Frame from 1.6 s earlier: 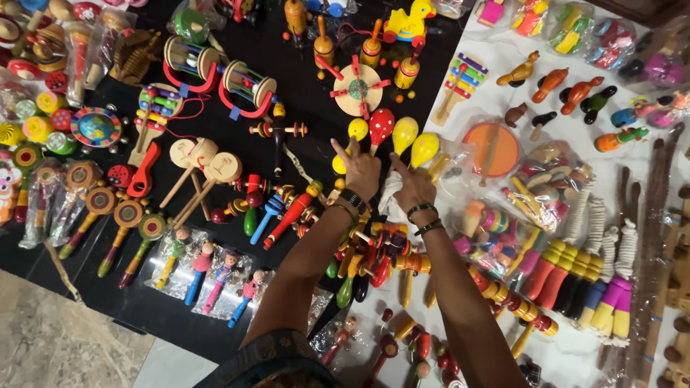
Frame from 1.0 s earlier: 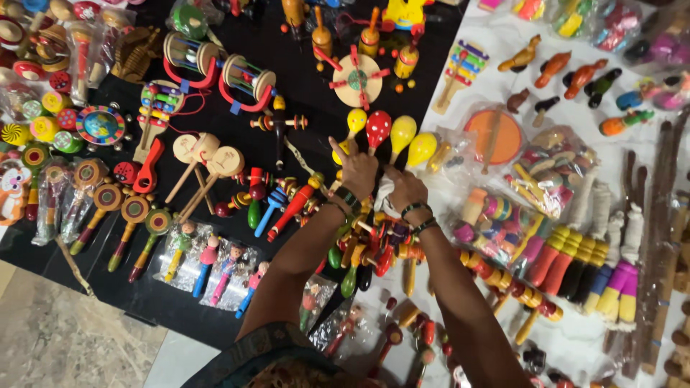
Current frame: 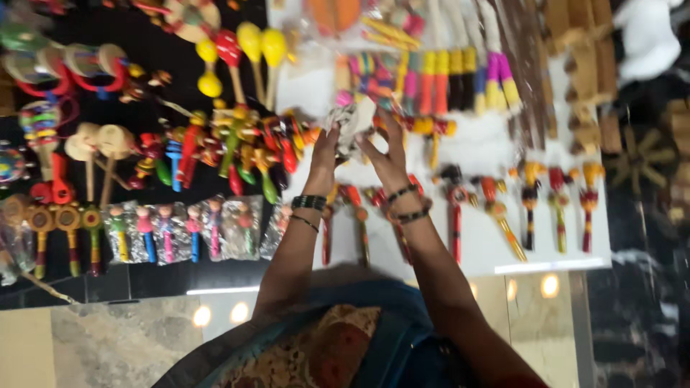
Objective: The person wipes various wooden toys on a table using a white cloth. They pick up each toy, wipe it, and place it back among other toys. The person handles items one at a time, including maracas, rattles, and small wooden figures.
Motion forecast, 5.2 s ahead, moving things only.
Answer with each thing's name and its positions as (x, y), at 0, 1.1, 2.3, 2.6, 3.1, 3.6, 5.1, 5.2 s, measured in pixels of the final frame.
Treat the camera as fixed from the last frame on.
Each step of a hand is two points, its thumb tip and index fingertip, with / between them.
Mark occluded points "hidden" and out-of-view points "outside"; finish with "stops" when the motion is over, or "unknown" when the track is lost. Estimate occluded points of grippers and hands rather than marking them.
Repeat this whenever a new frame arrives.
white cloth: (351, 124) (432, 92) (380, 83) (424, 57) (398, 120) (494, 49) (441, 103) (398, 100)
clear bag of colourful wooden kitchen toys: (379, 82) (379, 82) (399, 95) (395, 107) (438, 74) (394, 92) (357, 138) (352, 137)
left hand: (336, 129)/(334, 123) (334, 82)/(331, 78) (387, 116)/(376, 95) (392, 126)/(380, 95) (381, 104)/(383, 83) (355, 110)/(362, 90) (335, 126)/(368, 96) (345, 125)/(374, 96)
right hand: (359, 139)/(380, 108) (426, 78)/(439, 59) (389, 86)/(388, 63) (436, 70)/(423, 41) (412, 144)/(392, 119) (509, 58)/(521, 27) (441, 119)/(448, 105) (392, 140)/(406, 108)

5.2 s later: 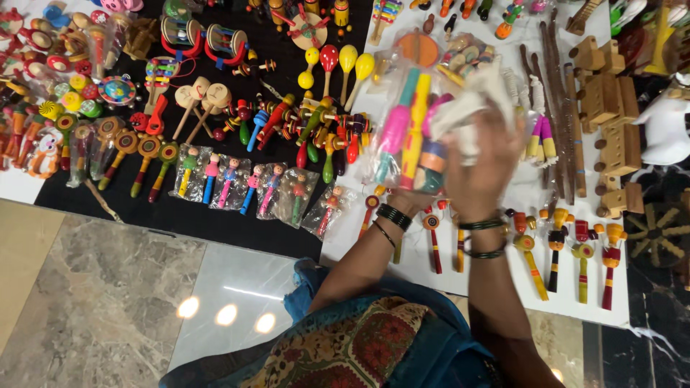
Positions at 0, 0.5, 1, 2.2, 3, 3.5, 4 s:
white cloth: (470, 108) (398, 61) (482, 105) (483, 81) (374, 112) (463, 102) (372, 136)
clear bag of colourful wooden kitchen toys: (423, 131) (415, 133) (404, 122) (426, 124) (433, 138) (409, 124) (417, 129)
left hand: (406, 137)/(436, 120) (387, 139)/(422, 125) (380, 123)/(418, 108) (405, 124)/(442, 121) (401, 137)/(431, 127) (371, 124)/(414, 98) (378, 138)/(420, 128)
right hand: (456, 141)/(475, 116) (408, 92)/(410, 70) (464, 148)/(468, 127) (484, 112)/(495, 90) (377, 138)/(367, 110) (459, 122)/(461, 108) (373, 168)/(364, 139)

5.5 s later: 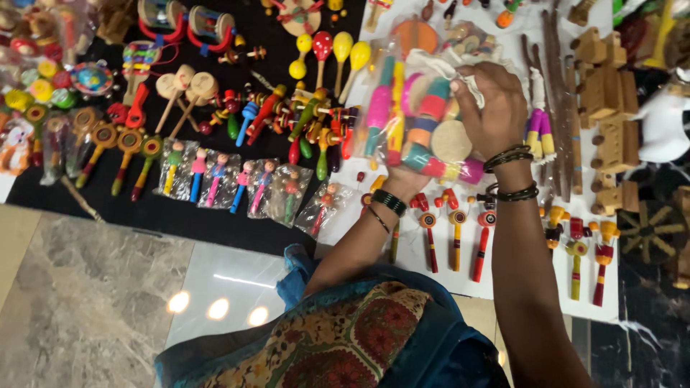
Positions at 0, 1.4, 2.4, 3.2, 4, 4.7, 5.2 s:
white cloth: (453, 73) (399, 145) (595, 134) (492, 64) (425, 141) (388, 155) (429, 68)
clear bag of colourful wooden kitchen toys: (423, 119) (431, 132) (519, 106) (438, 147) (436, 126) (428, 118) (432, 148)
left hand: (391, 122)/(428, 110) (407, 136)/(434, 125) (399, 111)/(416, 96) (389, 128)/(428, 121) (383, 130)/(415, 119) (406, 148)/(434, 145) (394, 135)/(424, 122)
right hand: (455, 85)/(462, 71) (389, 179)/(376, 156) (513, 156)/(569, 139) (499, 80)/(500, 64) (450, 154)/(445, 142) (382, 195)/(380, 176) (440, 72)/(445, 63)

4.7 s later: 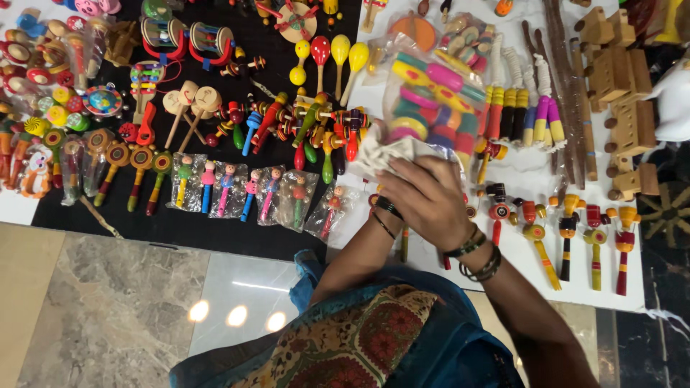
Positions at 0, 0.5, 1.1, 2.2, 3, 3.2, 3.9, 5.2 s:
white cloth: (390, 154) (426, 64) (459, 118) (512, 189) (438, 208) (443, 225) (418, 214) (485, 133)
clear bag of colourful wooden kitchen toys: (431, 113) (437, 144) (412, 116) (424, 118) (402, 125) (363, 135) (404, 139) (418, 96)
left hand: (411, 145)/(439, 140) (397, 133)/(427, 118) (395, 135)/(427, 122) (391, 136)/(429, 120) (366, 145)/(403, 119) (340, 150)/(374, 119) (331, 147)/(362, 112) (368, 137)/(384, 137)
right hand: (387, 195)/(383, 176) (438, 67)/(441, 57) (475, 124)/(478, 111) (528, 181)/(525, 181) (456, 217)/(452, 201) (451, 214)/(448, 200) (449, 186)/(441, 180) (473, 122)/(494, 109)

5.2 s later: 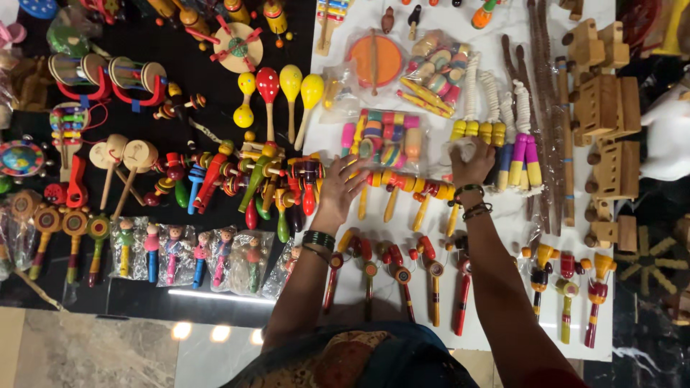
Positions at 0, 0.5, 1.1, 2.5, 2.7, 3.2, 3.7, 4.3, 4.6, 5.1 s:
white cloth: (464, 152) (454, 146) (423, 223) (475, 266) (473, 224) (447, 247) (420, 258) (483, 249) (471, 271) (522, 238)
skipping rope with orange and yellow handles: (466, 131) (465, 129) (415, 195) (451, 260) (437, 261) (439, 283) (418, 232) (454, 280) (430, 281) (461, 286)
left hand: (337, 161)/(354, 158) (345, 158)/(359, 155) (387, 162)/(427, 137) (425, 190)/(439, 174) (434, 210)/(432, 162) (421, 199)/(457, 175) (392, 185)/(419, 151) (458, 209)/(477, 193) (449, 200)/(458, 174) (489, 235)/(491, 231)
right hand: (451, 140)/(473, 126) (441, 157)/(465, 122) (404, 244)/(413, 224) (433, 266)/(449, 221) (432, 266)/(451, 240) (425, 254)/(445, 224) (417, 295)/(406, 289) (431, 269)/(475, 227) (442, 277)/(452, 256) (522, 232)/(517, 219)

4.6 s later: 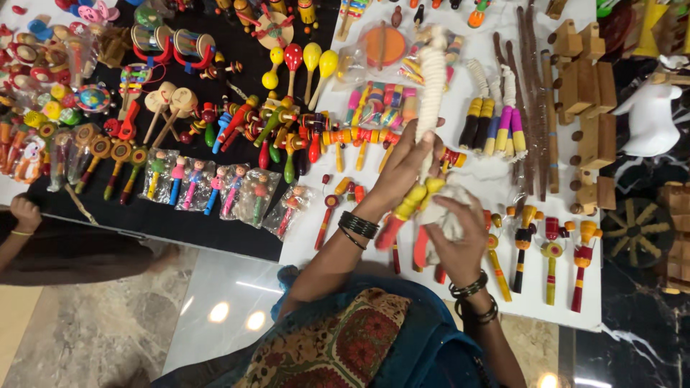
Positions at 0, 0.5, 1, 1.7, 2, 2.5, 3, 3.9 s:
white cloth: (453, 216) (483, 146) (489, 216) (458, 253) (443, 271) hidden hidden (486, 156)
skipping rope with orange and yellow handles: (410, 207) (438, 219) (433, 165) (413, 215) (437, 215) (482, 81) (449, 127) (448, 116)
left hand: (430, 135)/(442, 123) (468, 175)/(474, 182) (477, 167)/(473, 159) (396, 140)/(419, 150) (406, 148)/(423, 156) (377, 150)/(395, 150) (361, 154)/(378, 156) (384, 151)/(400, 154)
right hand: (426, 224)/(435, 199) (484, 142)/(477, 126) (491, 203)/(501, 186) (392, 243)/(424, 203) (420, 240)/(432, 210) (464, 103)/(503, 79) (430, 147)/(470, 130) (466, 158)/(495, 139)

